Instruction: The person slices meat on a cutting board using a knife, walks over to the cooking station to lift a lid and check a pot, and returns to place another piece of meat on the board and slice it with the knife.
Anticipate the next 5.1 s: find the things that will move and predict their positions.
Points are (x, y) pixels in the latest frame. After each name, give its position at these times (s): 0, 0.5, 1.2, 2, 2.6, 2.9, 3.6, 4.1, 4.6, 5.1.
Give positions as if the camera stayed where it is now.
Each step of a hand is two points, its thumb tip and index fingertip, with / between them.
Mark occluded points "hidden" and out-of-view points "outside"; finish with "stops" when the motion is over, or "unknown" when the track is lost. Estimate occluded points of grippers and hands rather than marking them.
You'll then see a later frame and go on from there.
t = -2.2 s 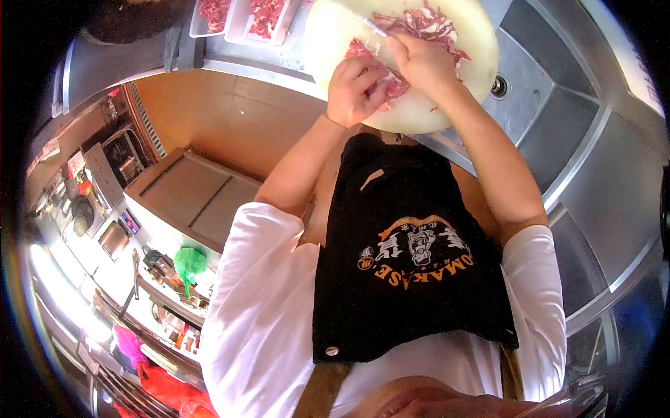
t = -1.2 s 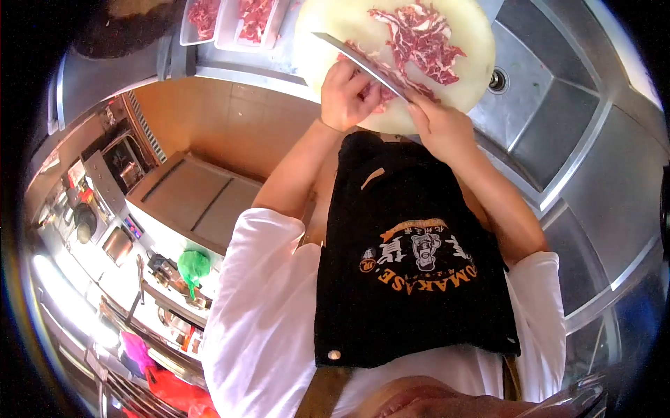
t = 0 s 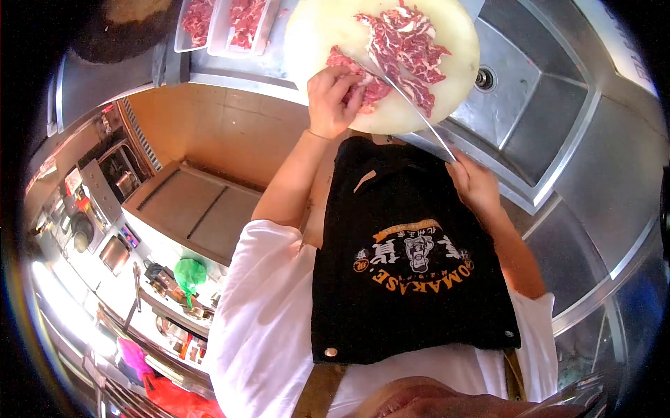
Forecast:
long kitchen knife: (418, 112) (385, 96) (350, 68) (381, 87) (393, 98) (393, 96) (395, 98) (385, 90) (353, 68) (355, 42)
chunk of raw meat: (358, 79) (355, 80) (352, 80) (369, 91) (369, 91) (369, 90) (370, 90) (372, 90) (367, 85) (365, 95)
left hand: (360, 89)/(359, 78) (363, 89)/(364, 79) (364, 90)/(364, 81) (375, 97)/(376, 88) (372, 99)/(376, 90) (374, 96)/(377, 87) (375, 98)/(377, 89) (376, 98)/(377, 89) (370, 95)/(372, 87) (367, 104)/(370, 95)
right hand: (454, 164)/(451, 151) (425, 143)/(422, 127) (387, 102)/(384, 85) (425, 126)/(419, 107) (431, 136)/(427, 117) (431, 133)/(425, 116) (435, 140)/(431, 119) (423, 128)/(420, 107) (384, 97)/(384, 86) (369, 56)/(371, 50)

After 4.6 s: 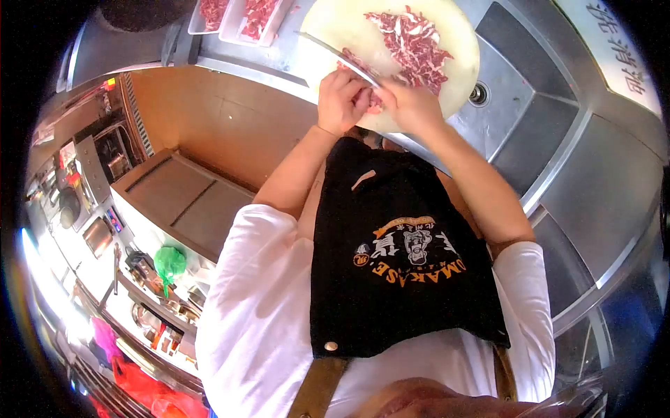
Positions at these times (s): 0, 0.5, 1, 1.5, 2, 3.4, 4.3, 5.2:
long kitchen knife: (352, 65) (356, 41) (409, 62) (394, 87) (382, 88) (387, 95) (392, 98) (399, 98)
chunk of raw meat: (363, 82) (360, 92) (363, 90) (376, 90) stops
left hand: (365, 92)/(367, 84) (362, 101)/(365, 92) (368, 114)/(364, 92) (379, 108)/(381, 93) (378, 102)/(383, 90) stops
right hand: (378, 93)/(379, 85) (368, 55)/(371, 51) (433, 102)/(433, 96) (419, 131)/(418, 114) (411, 130)/(409, 110) (418, 138)/(415, 119) (427, 139)/(424, 119) (434, 136)/(430, 119)

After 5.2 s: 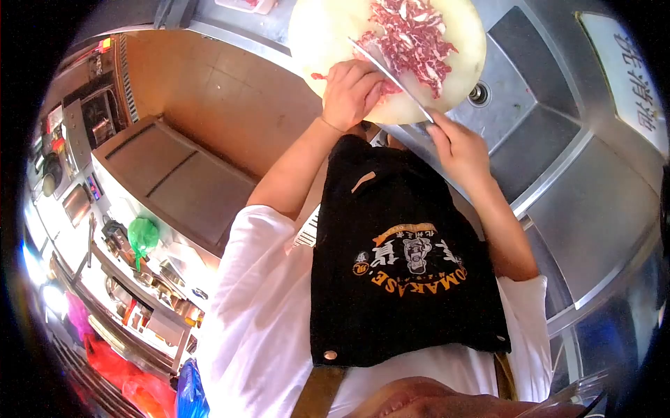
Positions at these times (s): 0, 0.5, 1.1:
long kitchen knife: (398, 84) (389, 81) (399, 17)
pile of marbled meat slices: (412, 40) (412, 40) (396, 35)
right hand: (430, 130)/(428, 111) (422, 131)/(420, 113) (414, 42)/(414, 30)

